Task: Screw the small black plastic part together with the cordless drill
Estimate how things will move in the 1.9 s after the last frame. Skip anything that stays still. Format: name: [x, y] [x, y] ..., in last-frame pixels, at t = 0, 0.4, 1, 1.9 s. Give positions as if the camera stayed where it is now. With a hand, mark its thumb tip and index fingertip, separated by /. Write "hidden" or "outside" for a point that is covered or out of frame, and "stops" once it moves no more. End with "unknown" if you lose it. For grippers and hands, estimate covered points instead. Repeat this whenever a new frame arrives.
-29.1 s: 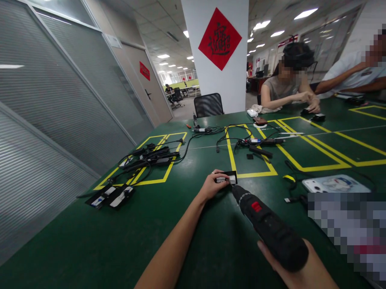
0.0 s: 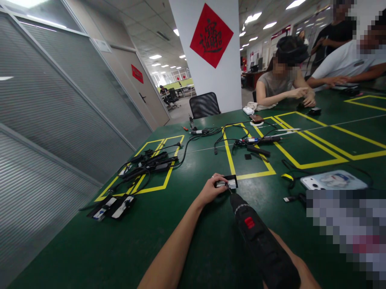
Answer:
right hand: [261, 263]/[255, 233] [266, 267]/[258, 233] [266, 271]/[256, 230] [265, 272]/[255, 229]

